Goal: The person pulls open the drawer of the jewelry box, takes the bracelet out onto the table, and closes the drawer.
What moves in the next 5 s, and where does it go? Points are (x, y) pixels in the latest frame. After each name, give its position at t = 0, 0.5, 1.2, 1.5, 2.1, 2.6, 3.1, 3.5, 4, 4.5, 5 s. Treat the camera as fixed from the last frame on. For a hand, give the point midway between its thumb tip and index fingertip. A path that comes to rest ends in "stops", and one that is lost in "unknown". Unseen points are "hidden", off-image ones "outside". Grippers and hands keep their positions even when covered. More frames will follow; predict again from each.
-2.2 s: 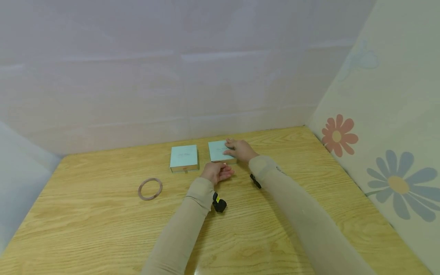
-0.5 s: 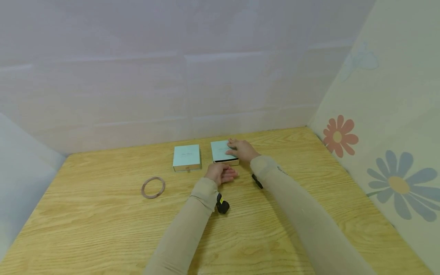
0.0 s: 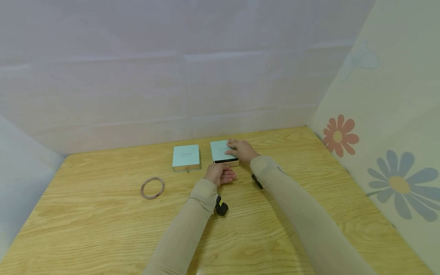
left hand: (235, 167) (235, 168) (235, 170) (235, 171) (235, 171) (235, 172) (236, 175) (236, 176) (237, 177) stops

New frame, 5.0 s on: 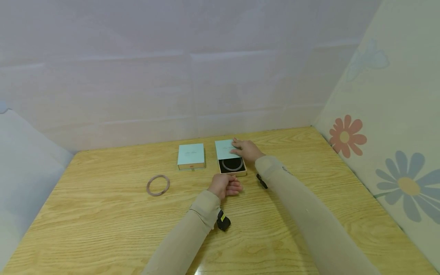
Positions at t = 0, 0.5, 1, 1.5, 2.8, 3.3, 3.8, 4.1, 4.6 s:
black-lined jewelry box drawer: (232, 167) (231, 167) (233, 168) (235, 168) (236, 169) (248, 168) stops
left hand: (242, 179) (242, 179) (243, 180) (243, 182) (244, 184) (247, 186) (246, 169) (248, 170) (250, 173)

